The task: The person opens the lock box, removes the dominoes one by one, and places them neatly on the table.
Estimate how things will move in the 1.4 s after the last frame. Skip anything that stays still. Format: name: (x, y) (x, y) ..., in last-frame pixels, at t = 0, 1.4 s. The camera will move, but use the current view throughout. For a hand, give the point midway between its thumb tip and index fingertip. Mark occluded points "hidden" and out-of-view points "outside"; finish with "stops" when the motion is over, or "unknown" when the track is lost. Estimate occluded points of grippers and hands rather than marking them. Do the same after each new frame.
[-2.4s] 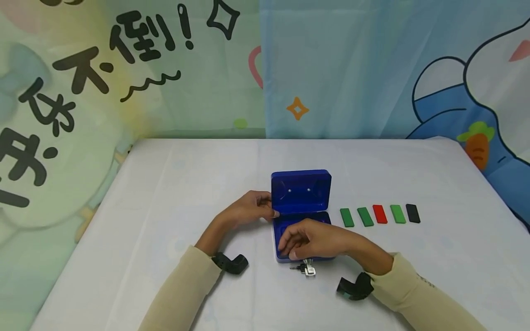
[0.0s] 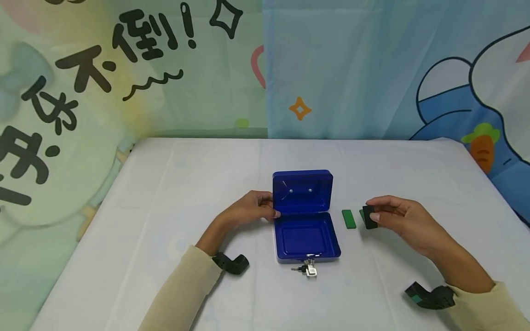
black domino: (369, 217) (425, 209)
right hand: (375, 208) (425, 200)

